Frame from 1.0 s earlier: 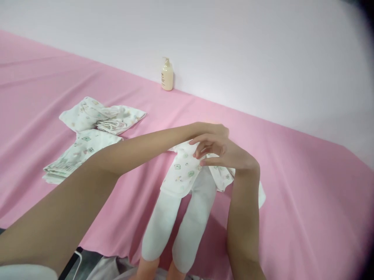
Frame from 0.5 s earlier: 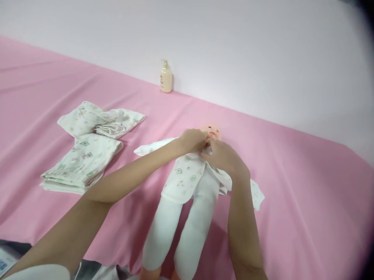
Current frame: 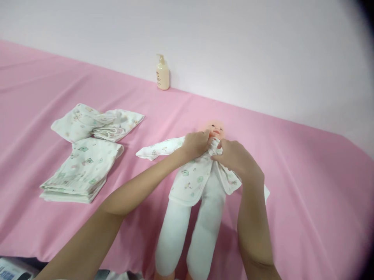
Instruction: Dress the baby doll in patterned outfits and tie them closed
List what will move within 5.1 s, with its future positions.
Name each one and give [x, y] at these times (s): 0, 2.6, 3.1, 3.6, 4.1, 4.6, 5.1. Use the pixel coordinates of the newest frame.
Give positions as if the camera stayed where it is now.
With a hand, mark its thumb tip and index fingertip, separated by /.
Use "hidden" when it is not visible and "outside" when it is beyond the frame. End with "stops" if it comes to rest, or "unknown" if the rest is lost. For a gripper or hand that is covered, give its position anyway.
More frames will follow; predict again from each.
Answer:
baby doll: [200, 184] [200, 184] [200, 184] [203, 158] [197, 147] [191, 149] [191, 149]
white patterned baby shirt: [195, 173] [202, 160] [206, 162] [205, 148] [200, 140] stops
left hand: [212, 138]/[205, 138] [188, 150]/[194, 144] unknown
right hand: [217, 157]/[217, 153] [220, 156]/[217, 146] [252, 166]/[246, 158] [232, 154]/[226, 142] [223, 147]/[223, 134] [254, 200]/[264, 182] [259, 217]/[263, 199]

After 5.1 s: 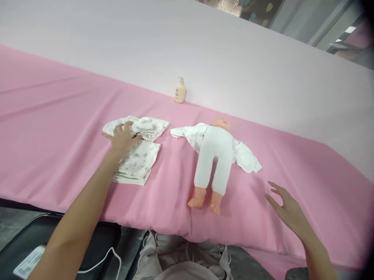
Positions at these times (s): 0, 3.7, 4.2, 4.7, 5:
white patterned baby pants: [137, 163] [266, 196] [229, 191] [227, 190] [229, 186]

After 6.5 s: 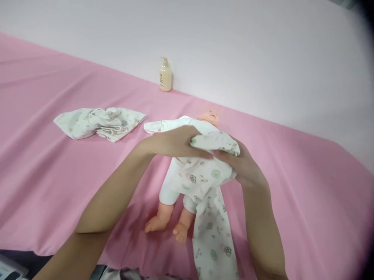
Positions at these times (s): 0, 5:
white patterned baby pants: [209, 179] [202, 182]
left hand: [208, 156]/[206, 154] [207, 157]/[213, 145]
right hand: [213, 155]/[209, 136] [148, 230]/[150, 227]

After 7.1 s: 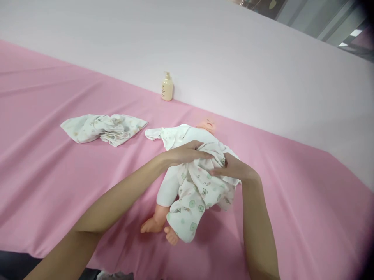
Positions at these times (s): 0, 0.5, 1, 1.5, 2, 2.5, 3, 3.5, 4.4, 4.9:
white patterned baby pants: [202, 187] [201, 185] [200, 186] [198, 184] [197, 184] [199, 183] [200, 184] [200, 183] [200, 178] [200, 182]
left hand: [217, 158]/[218, 158] [214, 157]/[218, 154] [212, 152]/[216, 149] [199, 158]/[204, 157] [201, 158]/[209, 151] [208, 169]/[211, 162] [205, 178]/[212, 172] [205, 181]/[214, 173] [209, 156]/[217, 155] [209, 179]/[226, 168]

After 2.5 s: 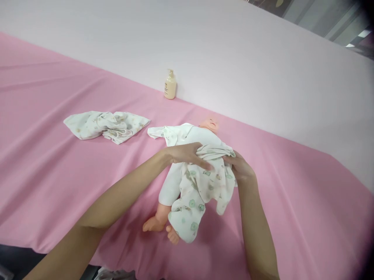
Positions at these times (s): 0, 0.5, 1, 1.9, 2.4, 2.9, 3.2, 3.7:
white patterned baby pants: [202, 183] [204, 184] [204, 184] [203, 178] [203, 182] [202, 188] [201, 193] [200, 191]
left hand: [212, 170]/[214, 163] [209, 179]/[216, 172] [209, 181]/[218, 173] [213, 157]/[221, 155] [214, 180]/[230, 170] [219, 183]/[212, 182] [219, 194]/[215, 187] [214, 191]/[211, 176]
right hand: [221, 156]/[213, 151] [225, 152]/[217, 150] [221, 162]/[215, 154] [223, 169]/[213, 151] [224, 168]/[231, 175] [226, 180]/[224, 164] [233, 243]/[222, 225] [209, 225]/[202, 215]

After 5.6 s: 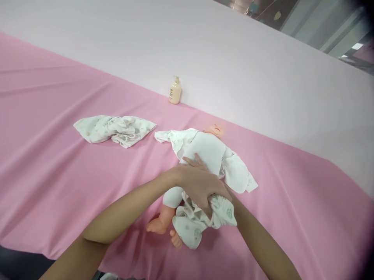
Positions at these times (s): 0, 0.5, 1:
white patterned baby pants: [203, 217] [206, 221] [207, 209]
left hand: [211, 220]/[222, 215] [210, 224]/[220, 222] [213, 197]/[222, 193]

